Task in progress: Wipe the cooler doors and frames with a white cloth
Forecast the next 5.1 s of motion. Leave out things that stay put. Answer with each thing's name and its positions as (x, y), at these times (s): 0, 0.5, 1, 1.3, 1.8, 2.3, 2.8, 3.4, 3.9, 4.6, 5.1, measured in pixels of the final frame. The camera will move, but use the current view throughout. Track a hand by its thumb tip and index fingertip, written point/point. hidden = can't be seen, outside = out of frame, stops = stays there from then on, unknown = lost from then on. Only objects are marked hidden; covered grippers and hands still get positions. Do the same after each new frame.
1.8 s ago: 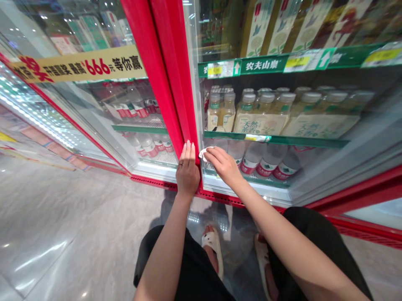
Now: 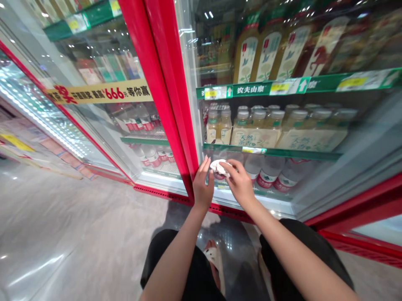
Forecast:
white cloth: (218, 167) (219, 170) (211, 170) (219, 170) (222, 171) (222, 164) (222, 167) (222, 169) (230, 166) (238, 171) (238, 169)
left hand: (210, 172)/(212, 159) (217, 174)/(216, 171) (210, 170)/(206, 167) (216, 172)/(213, 171) (218, 173)/(219, 171) (229, 164)/(220, 155) (228, 169)/(215, 160) (227, 169)/(216, 157) (236, 164)/(223, 154) (248, 172)/(241, 160) (254, 178)/(254, 166)
right hand: (228, 174)/(218, 165) (227, 180)/(217, 164) (256, 191)/(239, 179) (284, 196)/(265, 190) (300, 205)/(285, 195) (297, 191)/(296, 179) (299, 189)/(303, 177) (294, 190)/(292, 175) (301, 188)/(305, 176) (304, 193)/(309, 180) (307, 193)/(311, 180)

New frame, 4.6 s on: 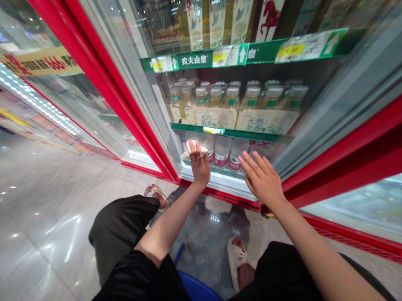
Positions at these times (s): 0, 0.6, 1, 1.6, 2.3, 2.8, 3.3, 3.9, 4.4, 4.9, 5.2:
white cloth: (194, 150) (198, 149) (199, 147) (211, 146) (228, 144) (234, 148) (242, 149) (252, 160) (267, 159) (287, 170) (294, 165)
left hand: (203, 151)/(200, 140) (211, 157)/(214, 147) (210, 156)/(217, 147) unknown
right hand: (246, 172)/(240, 158) (249, 172)/(243, 159) (251, 170)/(247, 156) (256, 169)/(254, 155) (270, 173)/(276, 158) (285, 175)/(295, 158) (319, 174)/(338, 156) (323, 177)/(342, 158) (344, 180)/(362, 156) (353, 182)/(370, 155) (352, 181)/(368, 156)

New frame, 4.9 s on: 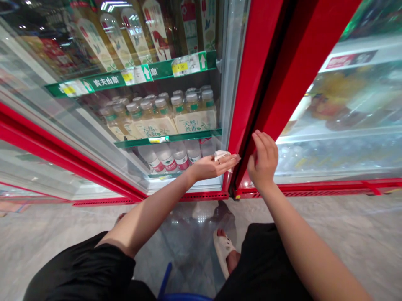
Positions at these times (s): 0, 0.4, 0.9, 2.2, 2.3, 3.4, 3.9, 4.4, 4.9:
white cloth: (224, 157) (226, 152) (217, 156) (197, 166) (190, 166) (180, 159) (176, 162) (172, 163) (168, 164)
left hand: (220, 164)/(238, 162) (232, 165)/(242, 158) (218, 165)/(232, 161) (198, 171)/(210, 168) (196, 170)/(209, 166) (189, 167)/(202, 160) (183, 171)/(196, 164) (179, 171)/(192, 166) (175, 172)/(189, 168)
right hand: (257, 153)/(253, 132) (255, 153)/(250, 134) (247, 156)/(242, 138) (233, 161)/(223, 147) (233, 162)/(224, 148) (220, 167)/(208, 153) (215, 167)/(204, 154) (211, 166)/(200, 157) (209, 165)/(198, 156)

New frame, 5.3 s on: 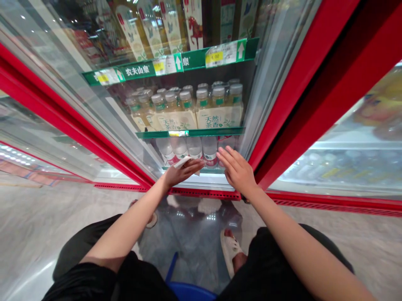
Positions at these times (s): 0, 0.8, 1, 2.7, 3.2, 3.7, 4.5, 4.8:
white cloth: (185, 163) (186, 159) (182, 164) (164, 157) (158, 157) (143, 155) (146, 158) (137, 150)
left hand: (190, 168)/(205, 167) (189, 168)/(203, 167) (182, 168)/(197, 170) (170, 167)/(183, 163) (163, 166)/(175, 164) (151, 163)/(163, 158) (154, 166)/(163, 161) (139, 158)/(137, 145)
right hand: (228, 164)/(219, 154) (221, 163)/(208, 153) (213, 163)/(198, 153) (191, 165)/(173, 156) (181, 165)/(161, 157) (176, 166)/(156, 158) (170, 167)/(148, 161) (170, 167)/(148, 160)

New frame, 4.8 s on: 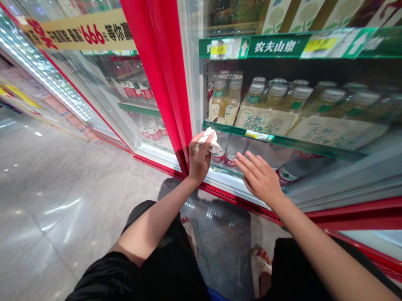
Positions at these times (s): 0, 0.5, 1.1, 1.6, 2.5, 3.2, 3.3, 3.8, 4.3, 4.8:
white cloth: (210, 140) (201, 143) (203, 145) (199, 144) (217, 147) (222, 156) (220, 157) (208, 151) (200, 153) (196, 152)
left hand: (207, 149)/(213, 136) (200, 149)/(200, 145) (196, 147)/(205, 142) (197, 148)/(204, 147) (210, 152)/(219, 147) (217, 159)/(223, 154) (218, 159)/(223, 153) (174, 138)/(179, 135) (175, 149)/(181, 145) (184, 148)/(190, 145)
right hand: (244, 171)/(236, 160) (242, 171)/(234, 161) (243, 171)/(235, 160) (246, 171)/(240, 160) (247, 172)/(240, 161) (227, 168)/(226, 158) (222, 162)/(222, 155) (212, 156)/(210, 142) (201, 158)/(194, 151) (199, 158)/(193, 151)

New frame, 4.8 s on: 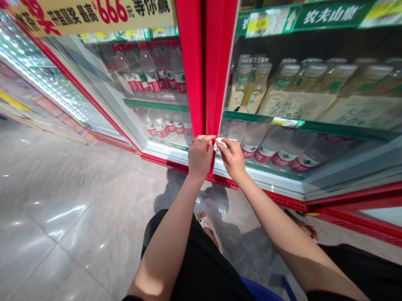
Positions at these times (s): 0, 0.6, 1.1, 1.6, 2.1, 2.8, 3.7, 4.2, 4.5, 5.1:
white cloth: (219, 145) (221, 152) (228, 154) (230, 156) (235, 159) (238, 149) (247, 155) (248, 154) (246, 162) (254, 161)
left hand: (208, 141)/(215, 137) (209, 142)/(216, 138) (214, 143)/(221, 138) (215, 144)/(222, 140) (219, 144)/(226, 139) (222, 145)/(231, 141) (227, 147)/(237, 143) (229, 148)/(238, 144) (232, 150)/(241, 146) (236, 153)/(246, 150)
right hand: (222, 150)/(214, 144) (225, 156)/(216, 150) (230, 159)/(221, 154) (232, 160)/(224, 153) (238, 163)/(229, 157) (242, 156)/(235, 148) (251, 162)/(243, 153) (251, 163)/(244, 154) (250, 167)/(242, 160) (257, 167)/(252, 159)

